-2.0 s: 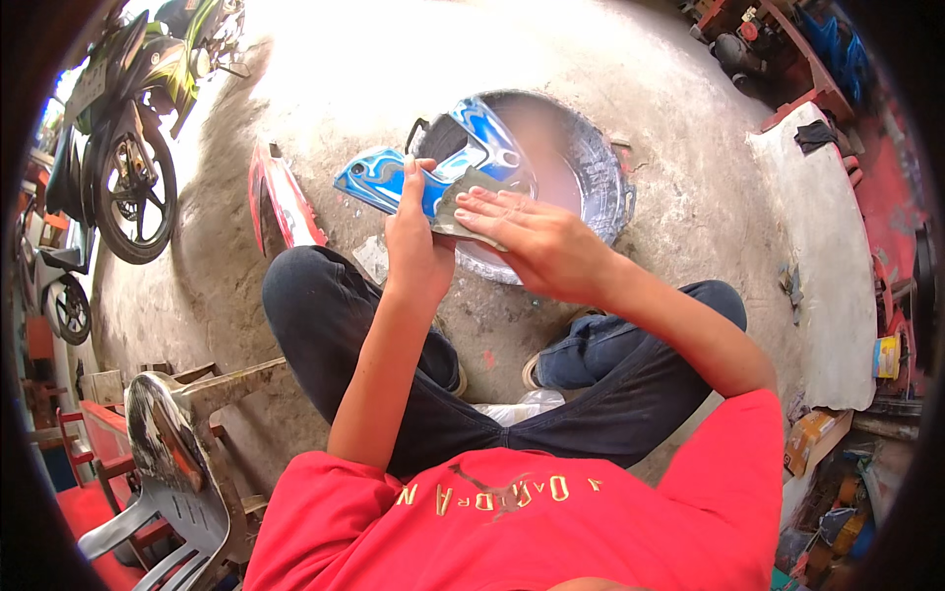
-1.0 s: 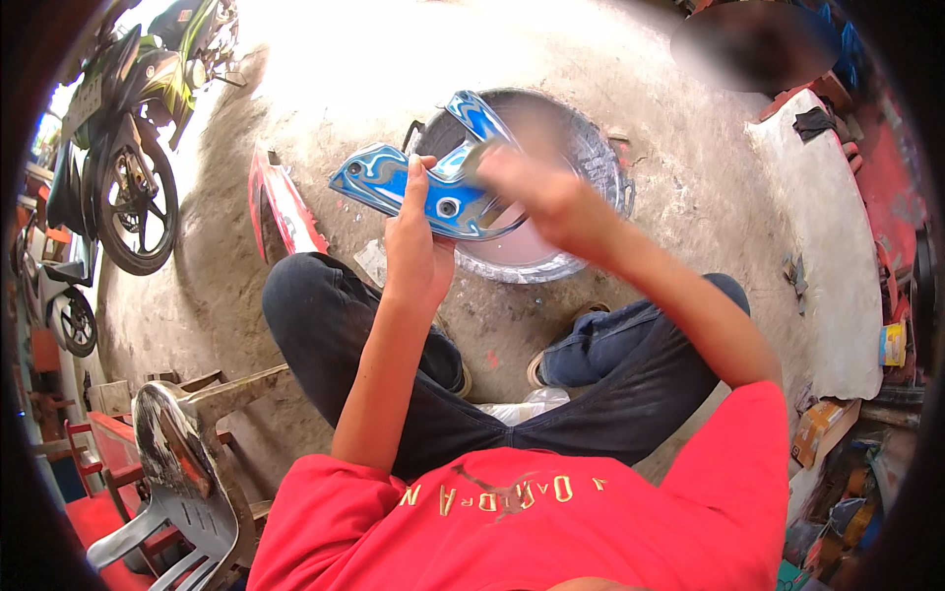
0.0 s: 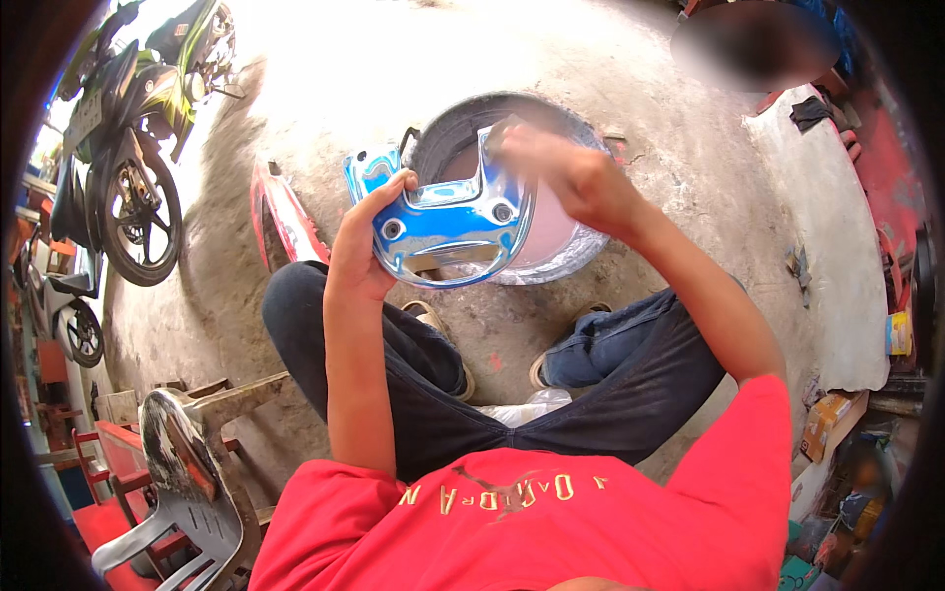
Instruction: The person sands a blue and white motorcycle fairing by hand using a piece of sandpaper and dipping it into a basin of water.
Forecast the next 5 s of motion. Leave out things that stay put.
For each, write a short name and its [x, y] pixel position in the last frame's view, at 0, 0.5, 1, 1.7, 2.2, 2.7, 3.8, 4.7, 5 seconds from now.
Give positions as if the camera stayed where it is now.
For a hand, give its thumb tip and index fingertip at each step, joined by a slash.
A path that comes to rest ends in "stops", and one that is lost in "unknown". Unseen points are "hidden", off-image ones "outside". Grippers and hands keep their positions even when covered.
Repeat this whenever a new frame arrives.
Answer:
blue and white motorcycle fairing: [443, 211] [434, 209] [440, 182] [448, 159] [459, 167] [448, 167] stops
dark gray sandpaper piece: [506, 142] [464, 220] [494, 139] [480, 179] [515, 138] [483, 169] [472, 199] stops
left hand: [397, 176]/[409, 179] [398, 182]/[413, 178] [409, 171]/[427, 160] [431, 152]/[451, 144] [427, 155]/[450, 146] [422, 151]/[454, 146] [399, 152]/[429, 148] stops
right hand: [538, 166]/[509, 146] [501, 252]/[457, 235] [517, 177]/[493, 149] [517, 206]/[480, 178] [541, 173]/[507, 148] [523, 198]/[486, 172] [501, 236]/[461, 209] [499, 240]/[465, 221] [509, 232]/[466, 212]

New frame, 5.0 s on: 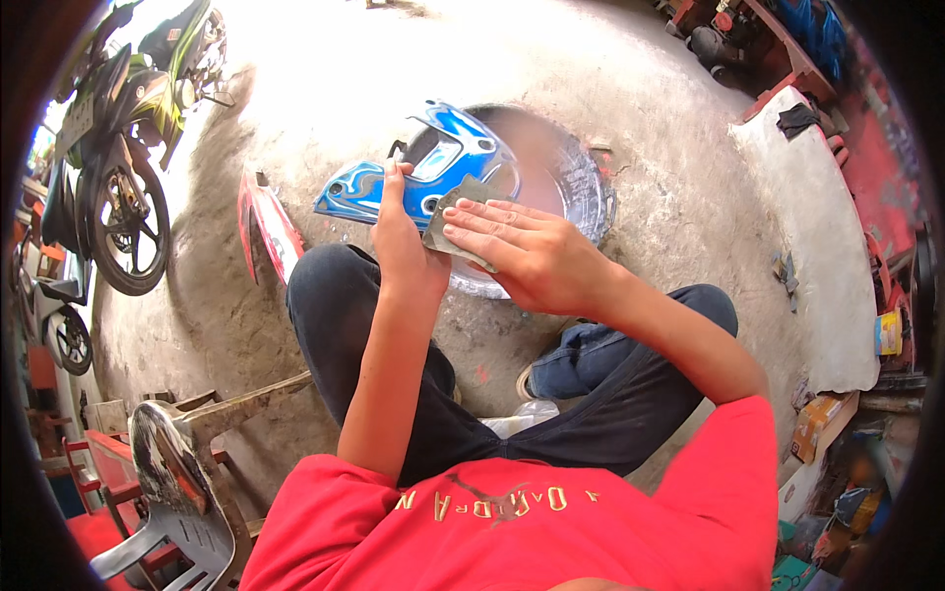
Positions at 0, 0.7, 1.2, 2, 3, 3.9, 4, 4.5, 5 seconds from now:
blue and white motorcycle fairing: [431, 180] [435, 182] [434, 179] [433, 183] [454, 184] [447, 185] [447, 176] [432, 158] [439, 164]
dark gray sandpaper piece: [461, 217] [488, 169] [459, 216] [495, 154] [562, 134] [551, 154] [551, 147] [584, 113] [503, 138]
left hand: [392, 168]/[412, 164] [394, 165]/[414, 162] [394, 168]/[414, 163] [387, 166]/[407, 161] [450, 179]/[445, 157] [391, 168]/[411, 162] [391, 164]/[417, 155] [398, 162]/[422, 145] [403, 167]/[439, 148]
right hand: [495, 248]/[452, 229] [520, 193]/[488, 168] [491, 250]/[459, 231] [527, 184]/[496, 158] [585, 111]/[567, 130] [550, 146]/[541, 144] [551, 140]/[540, 138] [583, 105]/[592, 110] [508, 187]/[491, 149]

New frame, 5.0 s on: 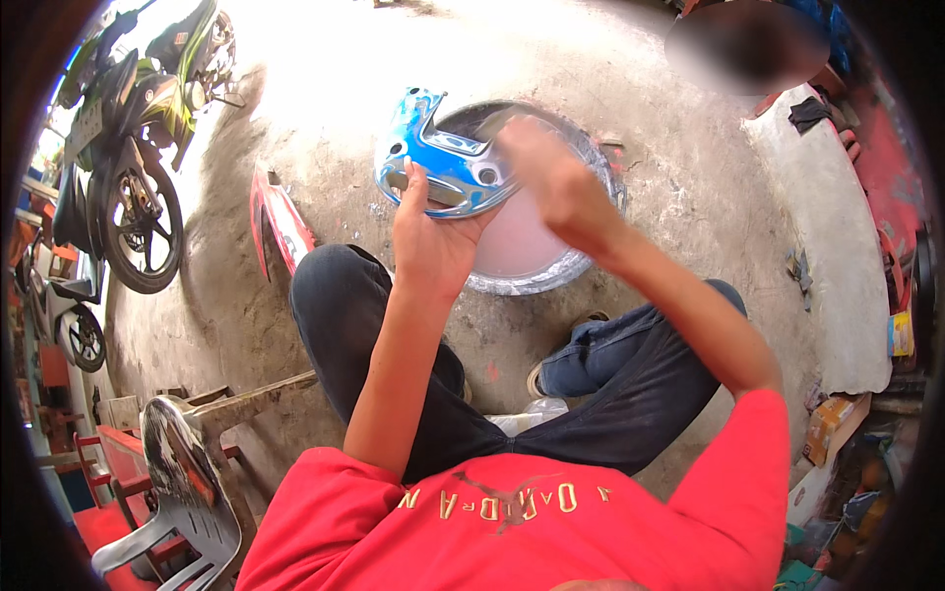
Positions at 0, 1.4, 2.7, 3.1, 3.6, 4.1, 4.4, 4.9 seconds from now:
dark gray sandpaper piece: [509, 133] [496, 142] [532, 129] [466, 175] [537, 125] [512, 135] [527, 130] [489, 166]
right hand: [516, 182]/[498, 144] [509, 186]/[490, 149] [534, 164]/[516, 134] [485, 223]/[458, 176] [532, 160]/[511, 133] [517, 168]/[503, 130] [537, 150]/[521, 119] [518, 194]/[491, 169]

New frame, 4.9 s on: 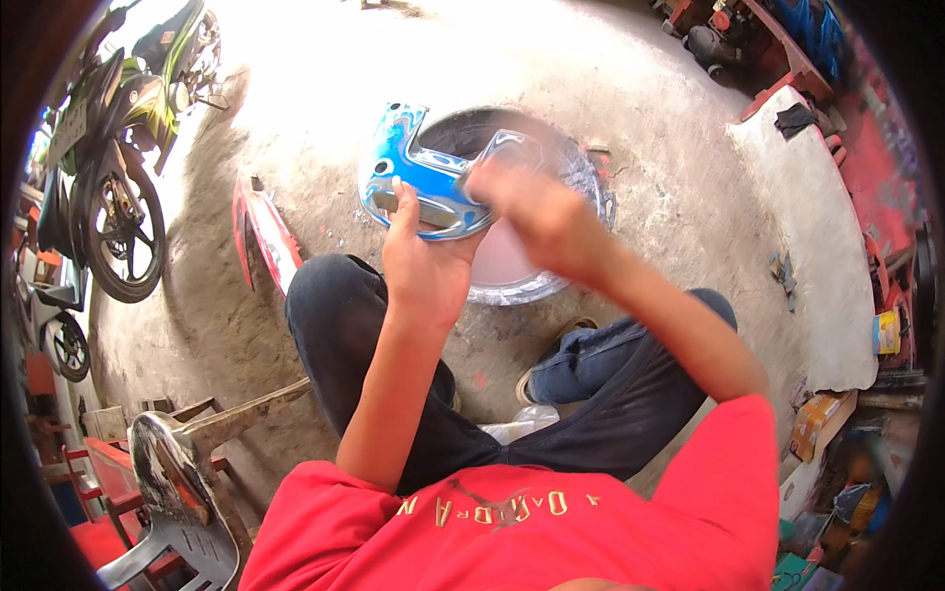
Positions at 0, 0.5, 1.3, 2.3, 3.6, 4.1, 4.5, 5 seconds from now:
blue and white motorcycle fairing: [437, 177] [434, 167] [421, 176] [395, 190] [412, 164] [429, 187] [414, 191] [423, 193]
dark gray sandpaper piece: [478, 180] [474, 187] [523, 167] [493, 119] [454, 150] [498, 164] [445, 204] [491, 157]
left hand: [405, 187]/[434, 166] [407, 174]/[433, 152] [380, 175]/[395, 156] [358, 186]/[378, 168] [381, 159]/[416, 144] [396, 187]/[422, 172] [382, 197]/[409, 181] [386, 197]/[413, 182]
right hand: [507, 209]/[481, 184] [498, 217]/[475, 184] [519, 156]/[528, 167] [493, 129]/[499, 131] [484, 183]/[458, 152] [511, 205]/[478, 171] [483, 232]/[454, 197] [504, 195]/[478, 162]

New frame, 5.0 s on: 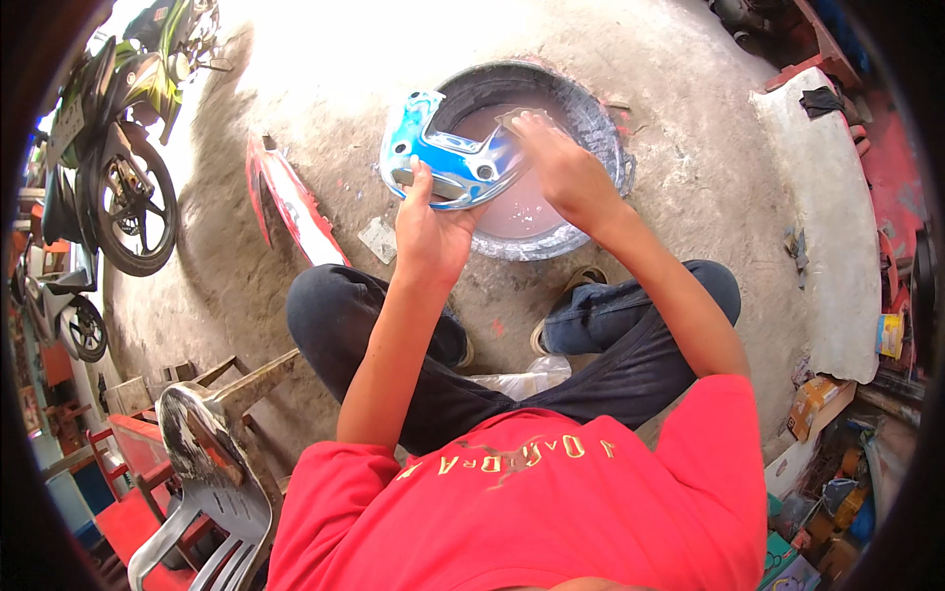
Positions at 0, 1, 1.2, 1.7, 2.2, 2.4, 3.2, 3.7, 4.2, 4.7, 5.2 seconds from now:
dark gray sandpaper piece: [518, 124] [474, 176] [527, 128] [472, 185] [509, 144] [522, 136] [471, 189] [514, 141] [505, 149] [486, 183] [536, 127]
left hand: [413, 163]/[439, 146] [415, 169]/[439, 151] [416, 168]/[442, 150] [419, 169]/[441, 150] [420, 173]/[444, 153] [425, 172]/[449, 154] [419, 174]/[445, 157] [425, 175]/[455, 156] [426, 173]/[453, 155] [421, 174]/[451, 154] [428, 173]/[460, 152]
right hand: [530, 162]/[505, 129] [518, 194]/[486, 163] [537, 167]/[510, 136] [512, 200]/[482, 169] [517, 186]/[487, 157] [528, 180]/[497, 151] [506, 202]/[477, 176] [524, 183]/[493, 154] [523, 185]/[495, 158] [516, 202]/[483, 173] [540, 165]/[513, 138]

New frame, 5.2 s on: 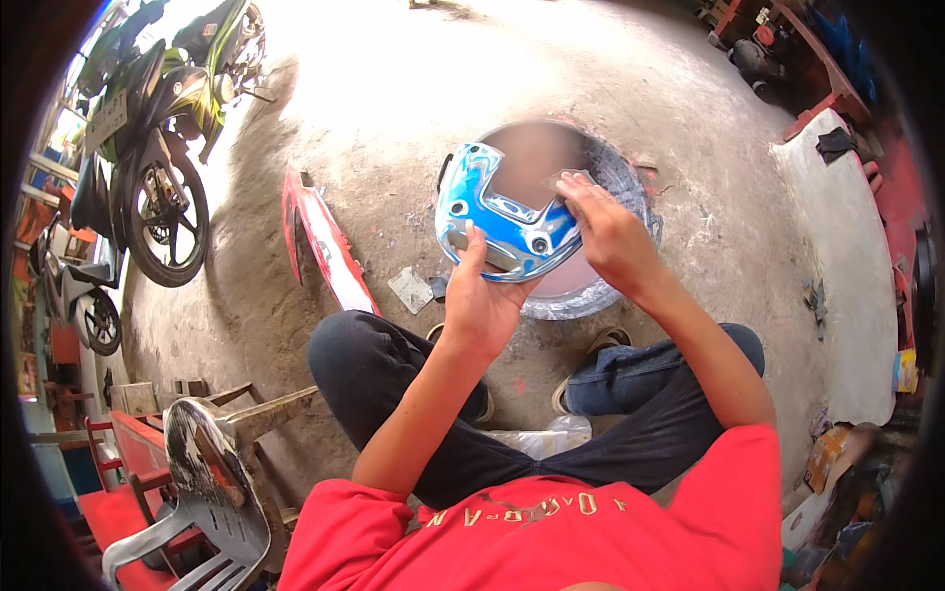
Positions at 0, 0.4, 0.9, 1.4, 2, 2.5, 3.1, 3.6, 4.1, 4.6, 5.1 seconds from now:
blue and white motorcycle fairing: [502, 225] [489, 217] [492, 225] [484, 221] [499, 220] [492, 210] [490, 206] [483, 218] [480, 219] [469, 218] [483, 226]
dark gray sandpaper piece: [571, 188] [517, 236] [565, 190] [532, 212] [546, 203] [521, 208] [525, 210] [558, 180] [537, 205] [511, 244] [559, 188]
left hand: [466, 227]/[498, 209] [457, 229]/[486, 213] [459, 230]/[482, 211] [455, 228]/[479, 210] [479, 230]/[500, 212] [520, 244]/[522, 217] [491, 228]/[501, 203] [455, 220]/[481, 198] [447, 224]/[464, 204] [436, 227]/[458, 207] [448, 228]/[475, 211]
right hand: [574, 225]/[549, 197] [542, 275]/[513, 244] [565, 232]/[541, 200] [558, 245]/[533, 218] [548, 246]/[532, 210] [545, 237]/[535, 202] [542, 255]/[527, 208] [564, 224]/[541, 186] [554, 234]/[530, 200] [544, 265]/[511, 233] [561, 230]/[541, 194]

